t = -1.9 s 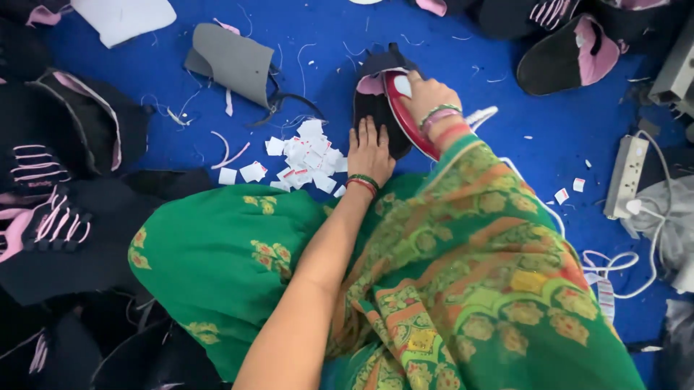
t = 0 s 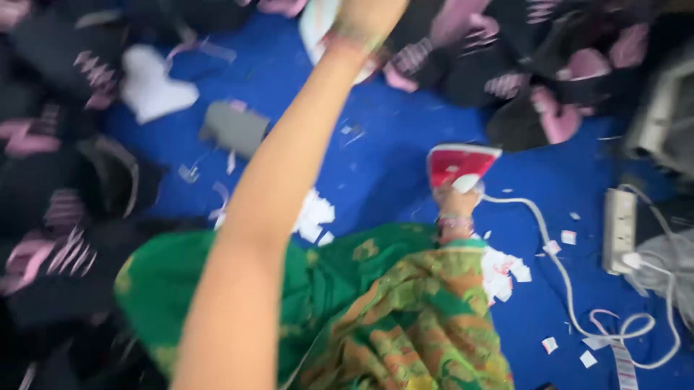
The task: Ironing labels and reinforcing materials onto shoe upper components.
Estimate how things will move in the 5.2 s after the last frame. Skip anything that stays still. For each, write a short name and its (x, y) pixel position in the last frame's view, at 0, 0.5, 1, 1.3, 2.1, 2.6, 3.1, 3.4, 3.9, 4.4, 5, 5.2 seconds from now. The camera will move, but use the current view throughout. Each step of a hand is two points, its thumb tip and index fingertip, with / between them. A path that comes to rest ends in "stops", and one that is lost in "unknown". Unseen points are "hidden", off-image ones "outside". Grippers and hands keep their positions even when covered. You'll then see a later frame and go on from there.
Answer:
red and white electric iron: (461, 170) (474, 158) stops
black shoe upper with pink lining: (117, 179) (247, 165) (347, 154) (398, 148) (377, 158) (375, 173) (376, 175) (382, 172) (375, 179) (378, 181) (376, 176) (376, 173)
small white label: hidden hidden hidden hidden hidden hidden (339, 194) (377, 173) (375, 166) stops
right hand: (447, 179)/(458, 170) (450, 198)/(455, 193) (385, 221)/(379, 206) (402, 200)/(399, 176) (398, 180)/(417, 177) (396, 190)/(405, 166) (374, 200)/(393, 166) (378, 209)/(386, 170) (378, 205)/(390, 165) (380, 207)/(380, 171) stops

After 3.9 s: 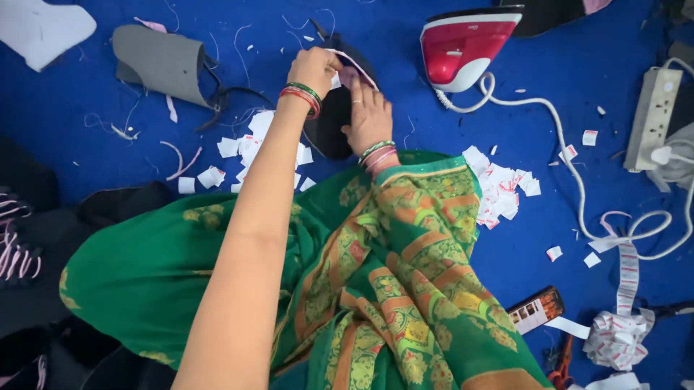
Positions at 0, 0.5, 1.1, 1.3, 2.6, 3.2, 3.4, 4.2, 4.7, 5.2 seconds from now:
red and white electric iron: (464, 47) (464, 47) (464, 47) (464, 47) (464, 47) (464, 47) (464, 47) (442, 59) (381, 100) (383, 110)
left hand: (331, 68)/(338, 66) (336, 68)/(343, 64) (339, 75)/(342, 67) (332, 99)/(336, 80) (335, 120)/(332, 92) (334, 113)/(332, 83) (334, 112)/(332, 83) (336, 114)/(333, 82) (334, 114)/(330, 85) (334, 112)/(326, 83)
right hand: (344, 131)/(353, 79) (346, 133)/(342, 87) (344, 132)/(345, 83) (343, 130)/(347, 86) (345, 132)/(342, 90) (348, 126)/(341, 78) (349, 125)/(343, 84) (436, 78)/(463, 63) (349, 102)/(365, 70) (354, 106)/(370, 80)

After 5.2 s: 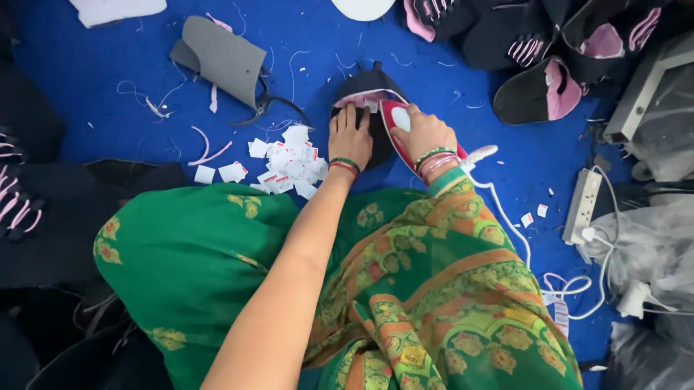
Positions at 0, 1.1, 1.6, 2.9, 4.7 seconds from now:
red and white electric iron: (420, 139) (410, 135) (427, 144) (430, 136) (497, 112)
black shoe upper with pink lining: (368, 113) (378, 111) (382, 111) (379, 113) hidden
right hand: (392, 132)/(409, 112) (392, 118)/(408, 100) (406, 140)/(416, 113) (402, 125)/(421, 110) (482, 127)/(495, 116)

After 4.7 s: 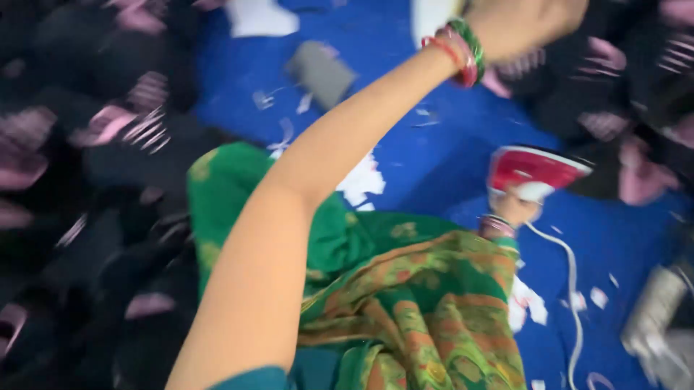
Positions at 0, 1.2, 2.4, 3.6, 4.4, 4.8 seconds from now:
red and white electric iron: (531, 175) (543, 193) stops
black shoe upper with pink lining: hidden (437, 85) (435, 171) (438, 170) (432, 169) (432, 170)
small white label: hidden hidden hidden (437, 158) (424, 181) (378, 133)
right hand: (512, 185)/(528, 178) (431, 199)/(425, 184) (421, 197)/(418, 168) (420, 202)/(432, 170) (424, 197)/(440, 168) (426, 197)/(435, 167)

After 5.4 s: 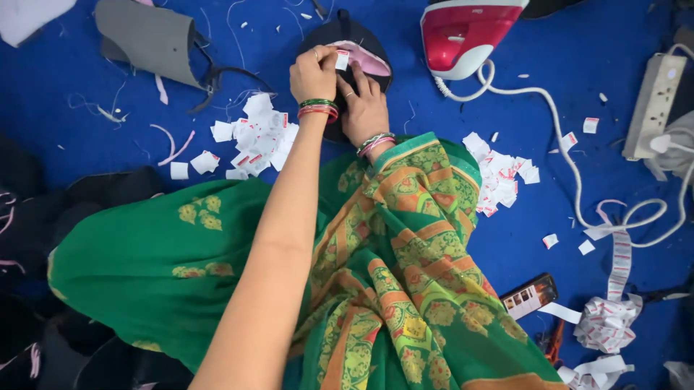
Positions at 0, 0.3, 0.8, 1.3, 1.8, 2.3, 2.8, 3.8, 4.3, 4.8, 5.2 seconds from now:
red and white electric iron: (468, 37) (468, 37) (468, 37) (468, 37) (468, 37) (468, 37) (461, 51) (366, 87) (385, 97) (378, 87) (356, 85)
black shoe upper with pink lining: (347, 71) (343, 70) (344, 82) (343, 75) (341, 76) (340, 76) (341, 82) (333, 81) (335, 81) (336, 68) (334, 68)
small white label: (342, 60) (341, 55) (335, 69) (337, 65) (334, 66) (331, 67) (331, 69) (326, 62) stops
left hand: (334, 52)/(334, 49) (334, 53)/(331, 48) (309, 77)/(306, 78) (327, 103)/(333, 72) (326, 100)/(334, 67) (325, 100)/(333, 66) (323, 102)/(332, 66) (321, 102)/(326, 65) stops
right hand: (347, 107)/(337, 75) (338, 106)/(351, 59) (344, 113)/(342, 65) (342, 111)/(344, 65) (334, 103)/(343, 63) (338, 107)/(346, 65) (444, 74)/(461, 69) (339, 87)/(355, 56) (356, 88)/(376, 62) (357, 79)/(372, 50) (343, 74)/(358, 44)

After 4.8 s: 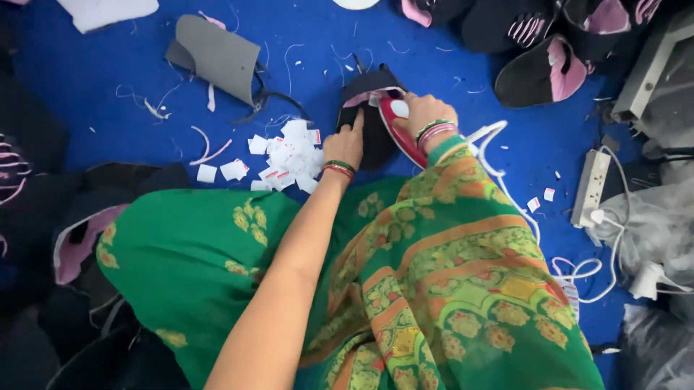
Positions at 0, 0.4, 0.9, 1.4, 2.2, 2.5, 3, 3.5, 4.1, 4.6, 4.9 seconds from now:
red and white electric iron: (414, 130) (395, 126) (425, 137) (425, 143) (455, 83) (450, 92) (482, 90) (473, 101) stops
black shoe upper with pink lining: (371, 113) (369, 112) (374, 115) (373, 120) (370, 98) (365, 132) hidden hidden hidden hidden hidden
black shoe upper with pink lining: hidden hidden hidden hidden hidden hidden hidden outside (393, 149) (408, 106) (387, 120)
small white label: (374, 100) (374, 100) (374, 100) (374, 100) (374, 100) (382, 129) hidden hidden hidden hidden hidden
left hand: (354, 135)/(360, 109) (355, 136)/(360, 112) (352, 136)/(359, 111) (354, 138)/(360, 113) (345, 108)/(326, 79) (373, 82)/(370, 76) (350, 32)/outside outside (368, 105)/(388, 95) (376, 121)/(388, 99) (354, 114)/(379, 86)
right hand: (393, 122)/(408, 102) (382, 117)/(396, 96) (396, 138)/(406, 118) (402, 141)/(414, 118) (451, 91)/(472, 92) (445, 107)/(461, 109) (452, 116)/(474, 111) (439, 163)/(442, 154) (452, 166)/(411, 135) (413, 140)/(421, 121) (387, 153)/(417, 129)

